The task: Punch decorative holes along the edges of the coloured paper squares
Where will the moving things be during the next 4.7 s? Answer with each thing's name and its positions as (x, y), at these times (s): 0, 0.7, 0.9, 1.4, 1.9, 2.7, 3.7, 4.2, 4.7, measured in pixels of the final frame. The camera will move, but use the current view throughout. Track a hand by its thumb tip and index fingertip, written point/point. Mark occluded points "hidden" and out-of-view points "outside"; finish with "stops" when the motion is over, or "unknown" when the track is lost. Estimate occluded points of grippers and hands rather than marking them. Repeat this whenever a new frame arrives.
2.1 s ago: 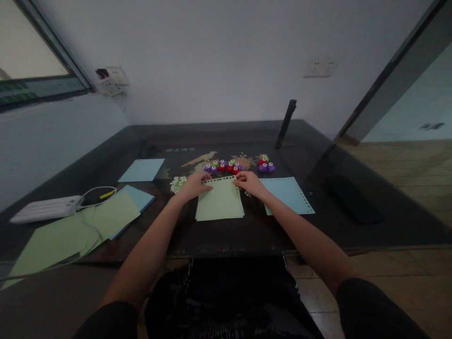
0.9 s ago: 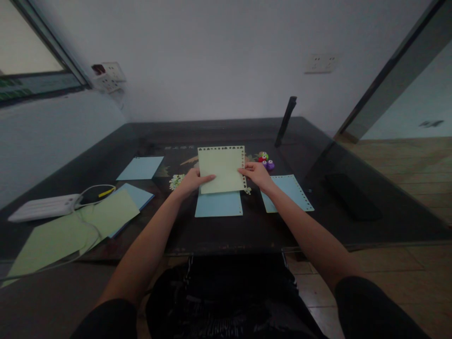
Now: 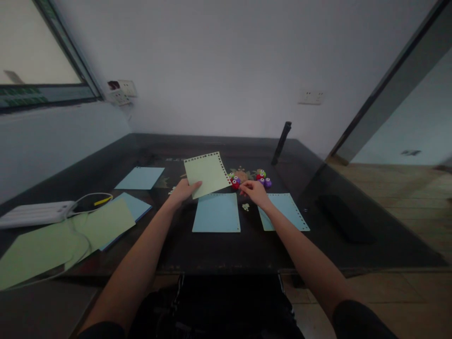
green paper square with punched edges: (207, 175) (208, 175) (207, 176) (208, 174) (221, 178) (224, 177) (225, 178) (225, 178) (229, 181)
small purple craft punch: (239, 181) (236, 180) (237, 180) (241, 177) (254, 192) stops
left hand: (202, 183)/(200, 181) (201, 183)/(201, 182) (201, 183)/(200, 183) (204, 183)/(204, 185) (219, 189)/(218, 192) (220, 189)/(218, 187) (220, 189)/(218, 187) (220, 189)/(219, 188) (223, 194)/(223, 190)
right hand: (240, 187)/(240, 190) (239, 181)/(238, 178) (237, 181)/(237, 178) (238, 180)/(239, 177) (256, 191)/(254, 185) (254, 192)/(253, 190) stops

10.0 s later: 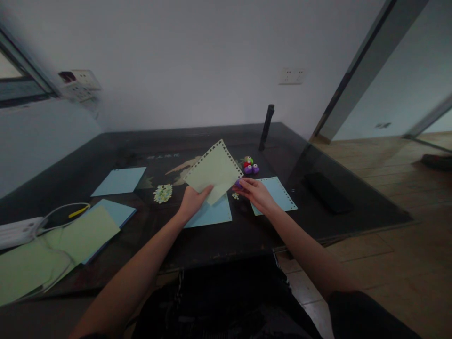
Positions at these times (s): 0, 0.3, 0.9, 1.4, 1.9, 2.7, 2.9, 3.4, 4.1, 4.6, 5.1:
green paper square with punched edges: (214, 172) (210, 169) (211, 170) (212, 170) (213, 171) (215, 173) (215, 172) (210, 169) (218, 176) (241, 188) (266, 188)
small purple craft punch: (239, 183) (239, 182) (247, 182) (243, 186) (241, 190) (239, 189) (241, 188) (243, 186) (271, 161) (261, 165) (261, 166)
left hand: (211, 186)/(210, 179) (208, 184)/(207, 177) (208, 184)/(207, 177) (208, 184)/(207, 176) (209, 184)/(209, 177) (211, 185)/(210, 177) (210, 185)/(209, 177) (207, 183)/(206, 177) (210, 185)/(207, 183) (228, 188)/(228, 192) (256, 195)/(254, 194)
right hand: (240, 181)/(238, 182) (241, 179)/(238, 182) (249, 173)/(240, 185) (244, 176)/(241, 189) (240, 182)/(240, 190) (238, 181)/(240, 191) (239, 180)/(241, 189) (239, 183)/(242, 189) (267, 160)/(267, 156) (260, 166)/(260, 164) (271, 167)/(269, 170)

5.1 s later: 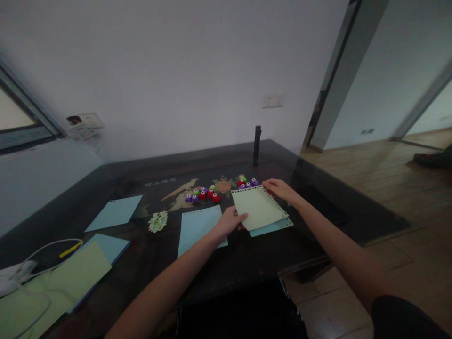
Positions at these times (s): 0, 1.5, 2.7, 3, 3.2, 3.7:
green paper square with punched edges: (258, 207) (266, 213) (252, 217) stops
left hand: (250, 215)/(248, 213) (246, 216)/(243, 202) (197, 214)/(200, 207) (202, 224)/(199, 208) stops
right hand: (263, 184)/(262, 187) (270, 198)/(271, 191) (235, 205)/(233, 203) (216, 214)/(214, 204) stops

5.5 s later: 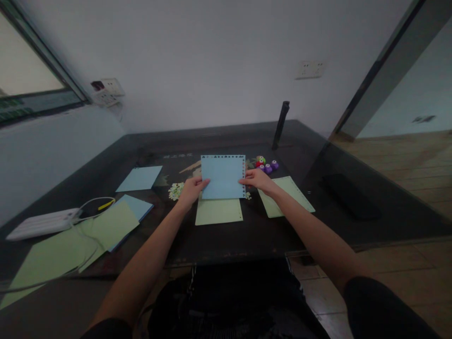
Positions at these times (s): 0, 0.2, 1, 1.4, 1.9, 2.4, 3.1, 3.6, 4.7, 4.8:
blue paper square with punched edges: (223, 177) (224, 177) (225, 177) (225, 177) (250, 157) (252, 159) (253, 160) (251, 162) (255, 152) (255, 153)
small purple craft punch: (212, 175) (212, 175) (212, 175) (212, 175) (212, 175) (211, 176) (210, 177) (211, 176) (248, 186) (248, 186)
right hand: (238, 182)/(239, 182) (238, 183)/(240, 183) (238, 183)/(239, 183) (238, 183)/(239, 184) (259, 169)/(260, 168) (260, 171)/(261, 171) (261, 172)/(261, 171) (260, 174)/(260, 172) (260, 169)/(261, 168) (260, 169)/(260, 168)

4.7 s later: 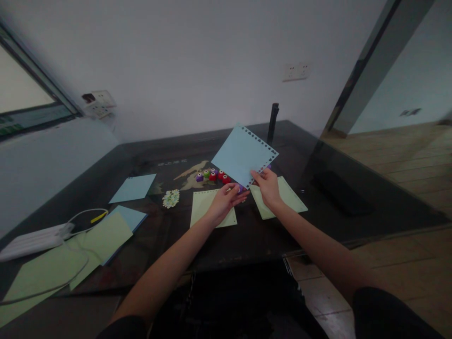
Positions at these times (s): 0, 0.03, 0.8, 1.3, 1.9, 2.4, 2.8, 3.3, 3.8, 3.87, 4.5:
blue paper square with punched edges: (244, 155) (244, 156) (234, 160) (237, 162) (237, 178) stops
right hand: (251, 171)/(252, 170) (251, 171)/(252, 170) (242, 178)/(242, 176) (240, 181)/(242, 183) stops

